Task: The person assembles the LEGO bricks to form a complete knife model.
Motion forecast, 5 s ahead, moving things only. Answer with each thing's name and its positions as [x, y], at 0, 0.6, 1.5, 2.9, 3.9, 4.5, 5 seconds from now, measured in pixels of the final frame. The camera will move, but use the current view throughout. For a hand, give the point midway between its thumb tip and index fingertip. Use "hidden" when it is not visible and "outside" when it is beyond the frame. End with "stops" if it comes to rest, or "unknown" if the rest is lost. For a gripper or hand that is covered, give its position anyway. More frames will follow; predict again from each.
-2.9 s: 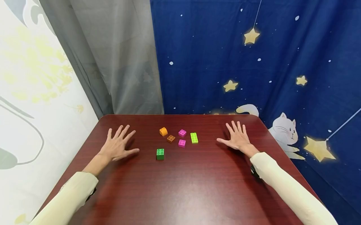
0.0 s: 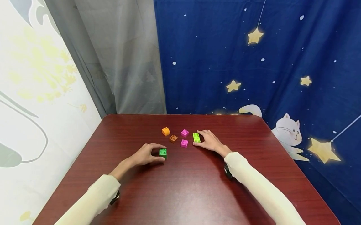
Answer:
lime green long brick: [196, 137] [198, 138] [200, 140] [179, 145] [168, 150] stops
right hand: [192, 137] [195, 137] [195, 141] [174, 146] [163, 151] stops

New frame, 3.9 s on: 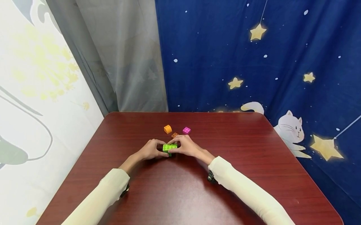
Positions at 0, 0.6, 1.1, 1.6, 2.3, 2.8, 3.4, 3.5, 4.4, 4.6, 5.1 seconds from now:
magenta square brick: [186, 141] [186, 141] [186, 141] [186, 141] [186, 141] [187, 141] [187, 140] [186, 140] [175, 142] [173, 143] [169, 145]
right hand: [165, 149] [162, 149] [163, 150] [163, 149] [182, 140] [182, 141] [181, 140] [180, 140] [169, 143] [166, 145] [163, 146]

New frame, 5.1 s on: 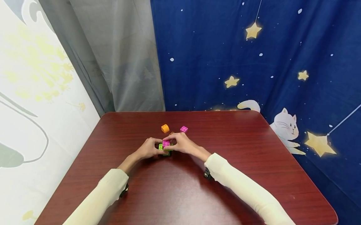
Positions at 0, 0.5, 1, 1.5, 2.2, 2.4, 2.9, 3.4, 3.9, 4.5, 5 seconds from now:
brown square brick: [172, 134] [172, 134] [172, 134] [172, 134] [172, 134] [172, 134] [173, 135] [175, 138] [179, 141] [180, 138] [176, 137]
right hand: [160, 145] [160, 146] [160, 146] [165, 144] [172, 136] [170, 136] [167, 137] [170, 140] [174, 142] [175, 139] [171, 138]

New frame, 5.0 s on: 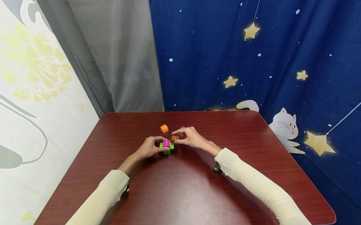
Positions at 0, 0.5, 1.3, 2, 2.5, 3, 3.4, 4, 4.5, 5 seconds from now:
brown square brick: [175, 137] [169, 138] [166, 140] stops
right hand: [170, 138] [164, 139] [160, 141] [161, 142] [161, 143] [163, 143] [171, 138] [181, 131] [181, 129] [177, 130]

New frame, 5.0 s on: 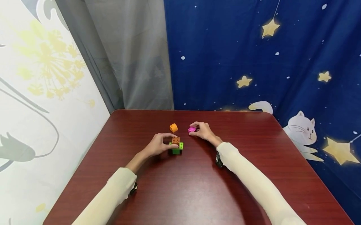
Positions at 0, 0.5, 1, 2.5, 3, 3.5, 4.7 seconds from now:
magenta square brick: [192, 130] [193, 133] [193, 139] [179, 136] [174, 137] stops
right hand: [186, 130] [187, 134] [187, 139] [173, 136] [168, 137] stops

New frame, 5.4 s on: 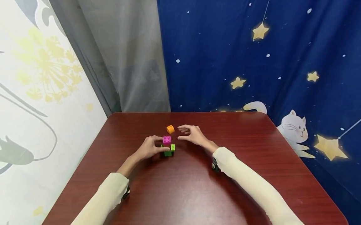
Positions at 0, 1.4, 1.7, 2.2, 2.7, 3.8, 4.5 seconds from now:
orange curved brick: [170, 129] [176, 134] [180, 138] [186, 140] [184, 132] [170, 132] [169, 134]
right hand: [174, 133] [171, 136] [175, 140] [181, 141] [179, 133] [166, 133] [164, 135]

